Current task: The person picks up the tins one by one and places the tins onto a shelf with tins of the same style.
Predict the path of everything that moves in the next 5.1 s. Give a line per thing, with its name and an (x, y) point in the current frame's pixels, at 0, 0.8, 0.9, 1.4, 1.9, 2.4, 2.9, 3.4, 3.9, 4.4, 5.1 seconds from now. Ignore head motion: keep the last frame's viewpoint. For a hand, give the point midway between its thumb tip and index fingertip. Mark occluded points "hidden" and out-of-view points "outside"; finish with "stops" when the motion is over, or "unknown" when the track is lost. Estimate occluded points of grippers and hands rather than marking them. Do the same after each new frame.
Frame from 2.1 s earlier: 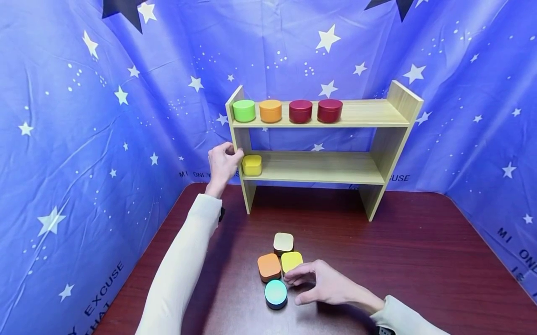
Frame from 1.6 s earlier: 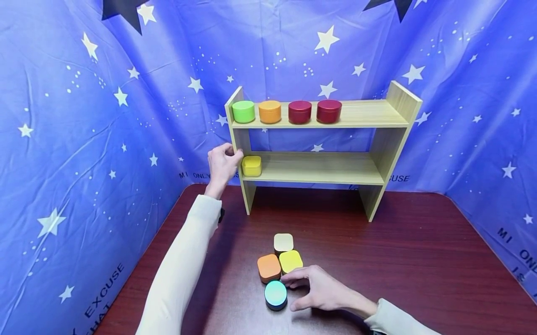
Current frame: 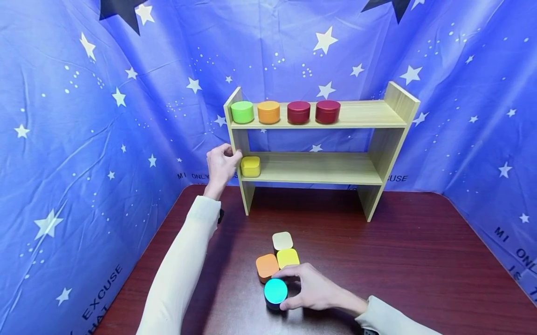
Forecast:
blue round tin: (275, 293) (300, 253) (303, 248) (319, 222) (329, 201) (341, 179) (356, 155) (364, 130) (368, 117) (364, 115) (362, 113)
right hand: (278, 295) (303, 254) (306, 249) (323, 223) (334, 200) (347, 177) (362, 153) (371, 127) (374, 112) stops

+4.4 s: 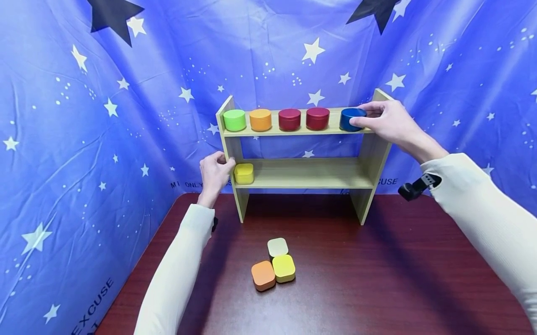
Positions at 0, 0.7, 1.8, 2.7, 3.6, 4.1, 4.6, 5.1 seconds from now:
right hand: (358, 115) (359, 118) (342, 169) (305, 223) (284, 249) (278, 248) (272, 248) (272, 245)

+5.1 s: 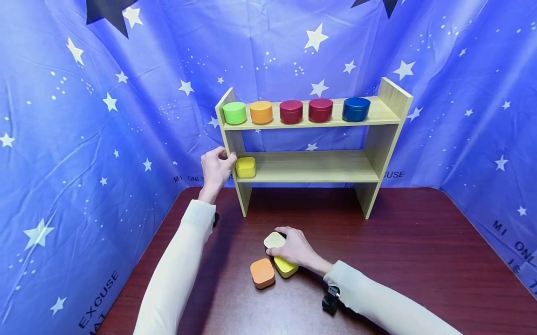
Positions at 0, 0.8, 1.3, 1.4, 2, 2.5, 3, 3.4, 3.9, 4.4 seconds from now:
bronze square tin: (274, 243) (276, 240) (275, 233) (276, 231) (279, 211) (282, 193) (278, 177) (272, 170) (269, 167) (268, 166)
right hand: (274, 241) (278, 240) (278, 234) (278, 231) (281, 210) (285, 192) (281, 176) (275, 167) stops

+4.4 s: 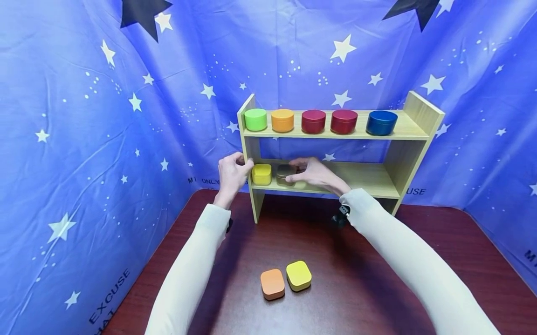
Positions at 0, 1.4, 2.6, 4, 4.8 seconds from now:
right hand: (292, 173) (312, 207) (306, 256) (303, 275) (303, 268)

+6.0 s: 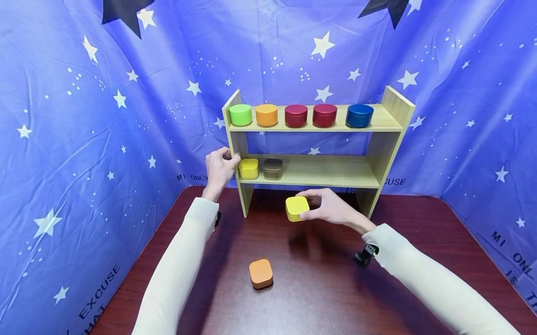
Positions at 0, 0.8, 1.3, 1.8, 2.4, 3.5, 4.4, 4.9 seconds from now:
yellow square tin: (297, 208) (303, 181) (302, 174) stops
right hand: (301, 209) (307, 179) (308, 171) (308, 169) (316, 171) (296, 218) (275, 256) (269, 267)

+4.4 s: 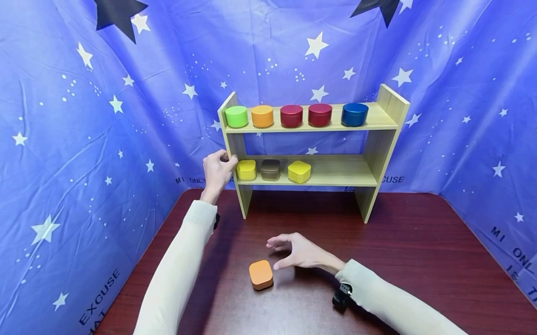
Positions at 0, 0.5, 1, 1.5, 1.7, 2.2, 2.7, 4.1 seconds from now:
orange square tin: (261, 274) (261, 274) (261, 275) (260, 275) (261, 275) (264, 268) (272, 258) (302, 217)
right hand: (274, 256) (269, 268) (264, 275) (263, 277) (262, 276) (265, 270) (273, 260) (305, 218)

